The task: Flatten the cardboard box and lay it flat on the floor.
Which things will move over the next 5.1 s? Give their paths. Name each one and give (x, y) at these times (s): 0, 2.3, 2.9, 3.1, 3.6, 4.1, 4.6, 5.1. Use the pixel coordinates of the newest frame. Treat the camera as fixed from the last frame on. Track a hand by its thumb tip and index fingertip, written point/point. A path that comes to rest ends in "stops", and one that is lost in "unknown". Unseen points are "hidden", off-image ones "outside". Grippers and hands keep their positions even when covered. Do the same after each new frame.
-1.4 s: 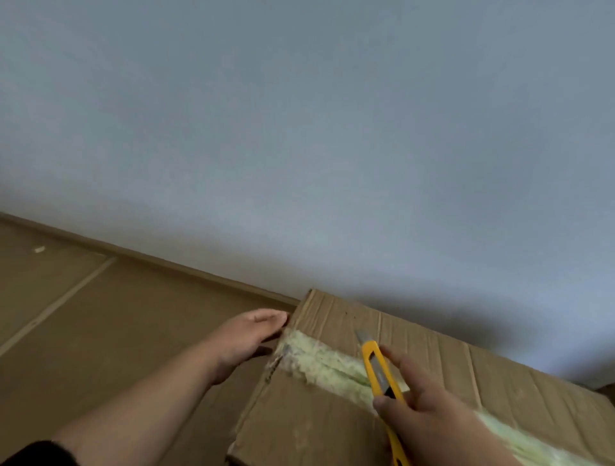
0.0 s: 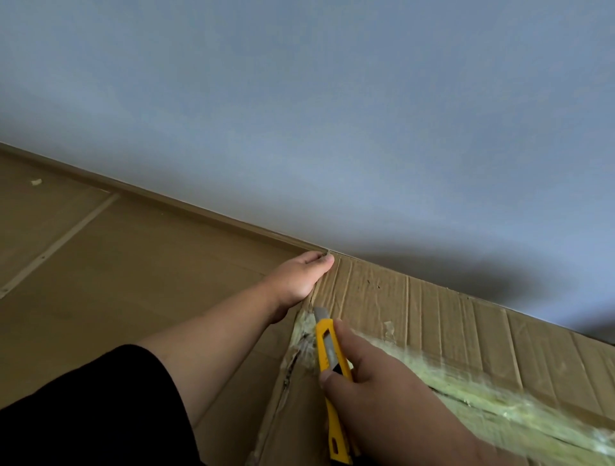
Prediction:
large cardboard detergent box with purple stripe: (452, 375) (458, 389) (451, 424) (445, 432) (449, 435) (468, 433) (497, 448) outside
yellow utility knife: (332, 375) (385, 392) (346, 351) (337, 349) (362, 361) (409, 386) (395, 379) (516, 434)
left hand: (331, 255)/(332, 254) (333, 252)/(331, 253) (334, 254)/(331, 255) (333, 254)/(330, 254) (332, 255)/(330, 255) (341, 255)/(331, 258) (341, 257)/(331, 259) (429, 322)/(407, 275)
right hand: (319, 353)/(332, 296) (399, 411)/(360, 349) (360, 350)/(336, 319) (356, 349)/(332, 316) (391, 358)/(357, 325) (430, 387)/(399, 352) (429, 381)/(396, 350) (549, 444)/(505, 404)

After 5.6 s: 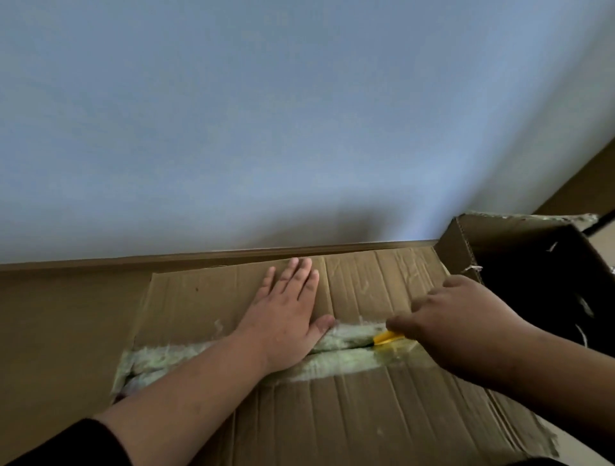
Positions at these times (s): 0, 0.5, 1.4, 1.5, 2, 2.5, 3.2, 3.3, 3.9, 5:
large cardboard detergent box with purple stripe: (332, 370) (333, 364) (345, 337) (348, 338) (351, 340) (345, 340) (336, 346) (335, 345) (332, 347) (317, 356)
yellow utility knife: (388, 337) (487, 328) (535, 302) (539, 306) (522, 319) (507, 312) (488, 318) (491, 323) (524, 365) (461, 283)
left hand: (335, 315)/(316, 265) (358, 335)/(340, 268) (470, 335)/(440, 270) (470, 336)/(440, 270) (471, 337)/(442, 271) (466, 337)/(439, 269) (463, 337)/(438, 269) (464, 339)/(439, 270) (465, 337)/(437, 269) (385, 335)/(392, 275)
right hand: (411, 327)/(375, 313) (501, 326)/(469, 300) (549, 311)/(523, 286) (545, 316)/(520, 274) (516, 324)/(491, 288) (506, 311)/(483, 282) (515, 340)/(486, 283) (519, 339)/(488, 286) (538, 368)/(511, 341) (457, 312)/(463, 301)

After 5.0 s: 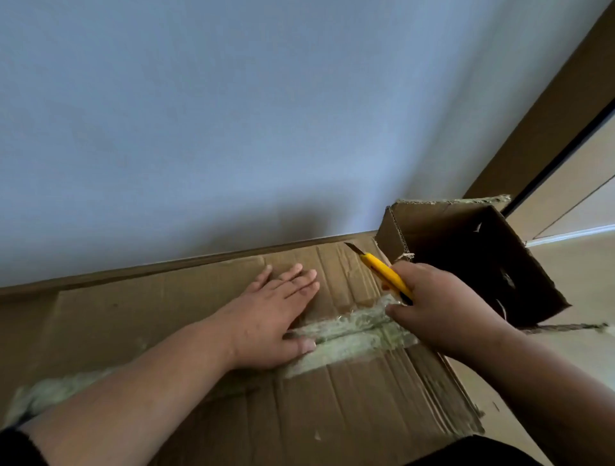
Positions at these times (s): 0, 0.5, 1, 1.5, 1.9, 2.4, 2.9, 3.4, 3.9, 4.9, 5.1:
large cardboard detergent box with purple stripe: (245, 370) (245, 371) (236, 354) (251, 348) (237, 333) (235, 340) (248, 375) (230, 368) (203, 361) (74, 331) (32, 338)
yellow utility knife: (386, 274) (290, 312) (308, 303) (315, 320) (314, 338) (291, 323) (309, 338) (299, 337) (399, 254) (359, 172) (322, 190)
left hand: (316, 336)/(322, 272) (231, 370)/(235, 286) (207, 324)/(213, 316) (184, 243)/(195, 247) (170, 192)/(172, 183) (178, 318)/(190, 301) (176, 365)/(176, 355) (144, 343)/(114, 341) outside/(8, 281) outside outside
right hand: (384, 303)/(389, 291) (288, 350)/(295, 318) (294, 331)/(309, 313) (311, 335)/(317, 314) (311, 358)/(322, 335) (302, 345)/(302, 328) (330, 359)/(330, 356) (313, 347)/(309, 337) (416, 298)/(374, 268) (351, 210)/(320, 183) (310, 219)/(282, 191)

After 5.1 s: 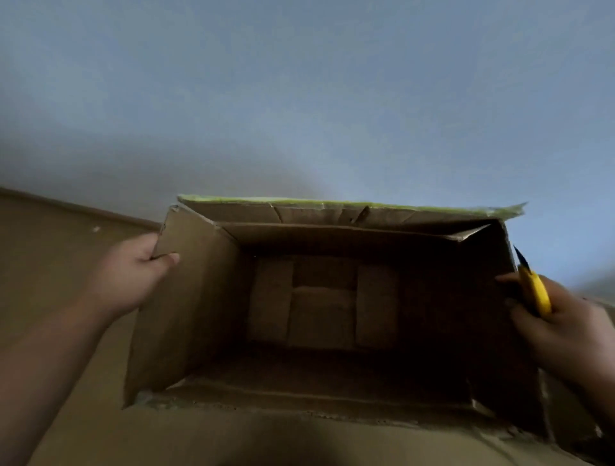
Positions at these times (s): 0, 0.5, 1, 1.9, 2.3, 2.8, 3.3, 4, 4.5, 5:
large cardboard detergent box with purple stripe: (332, 312) (288, 356) outside outside (310, 464) (296, 464) (244, 434) (218, 423) (259, 452) outside
yellow utility knife: (535, 291) (470, 339) outside outside outside outside outside outside outside outside
left hand: (179, 256)/(181, 259) (169, 309)/(151, 327) (119, 428)/(109, 426) outside outside (166, 436)/(165, 419) (159, 426)/(137, 388) (123, 412)/(121, 396) outside outside
right hand: (511, 305)/(499, 280) (458, 354)/(451, 330) outside outside outside outside outside/(361, 444) outside/(324, 438) outside outside

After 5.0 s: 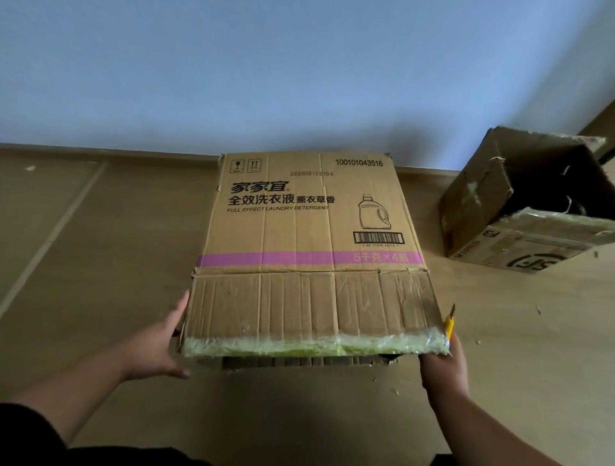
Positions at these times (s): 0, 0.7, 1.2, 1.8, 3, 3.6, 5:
large cardboard detergent box with purple stripe: (312, 250) (303, 247) (296, 243) (292, 245) (249, 257) (220, 261) (274, 264)
yellow utility knife: (449, 327) (478, 304) (467, 283) (398, 298) (355, 284) (289, 287) (385, 264)
left hand: (196, 377)/(182, 290) (176, 309)/(175, 266) (171, 298)/(186, 252) (167, 306)/(185, 254) (123, 311)/(139, 264) (120, 298)/(117, 297) (237, 291)/(227, 258)
right hand: (420, 345)/(422, 332) (456, 314)/(462, 313) (466, 296)/(469, 283) (386, 303)/(381, 298) (343, 293)/(341, 256) (282, 295)/(282, 260) (378, 275)/(360, 246)

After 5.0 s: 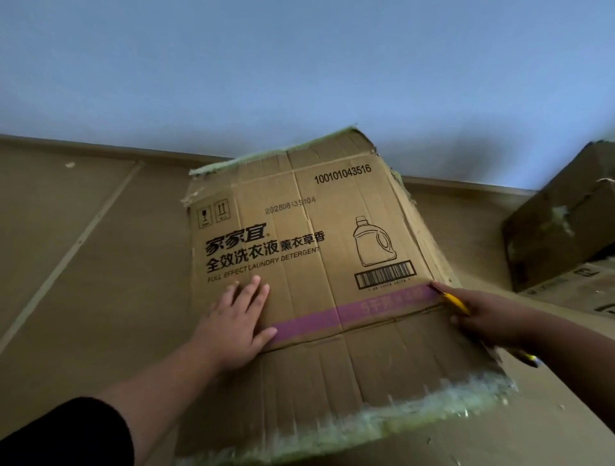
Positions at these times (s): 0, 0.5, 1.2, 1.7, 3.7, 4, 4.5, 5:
large cardboard detergent box with purple stripe: (322, 293) (393, 301) (420, 305) (392, 317) (380, 295) (365, 287) (389, 291) (383, 284)
yellow utility knife: (461, 306) (564, 329) (574, 317) (452, 265) (438, 318) (431, 310) (378, 303) (371, 295)
left hand: (277, 325)/(266, 281) (284, 245)/(246, 222) (326, 251)/(288, 232) (307, 316)/(265, 326) (281, 326)/(295, 343) (224, 259)/(230, 272) (329, 307)/(336, 304) (306, 344)/(311, 334)
right hand: (452, 319)/(427, 278) (552, 343)/(521, 321) (561, 323)/(551, 276) (468, 281)/(447, 249) (431, 327)/(440, 297) (423, 311)/(431, 280) (353, 311)/(378, 317) (346, 312)/(362, 305)

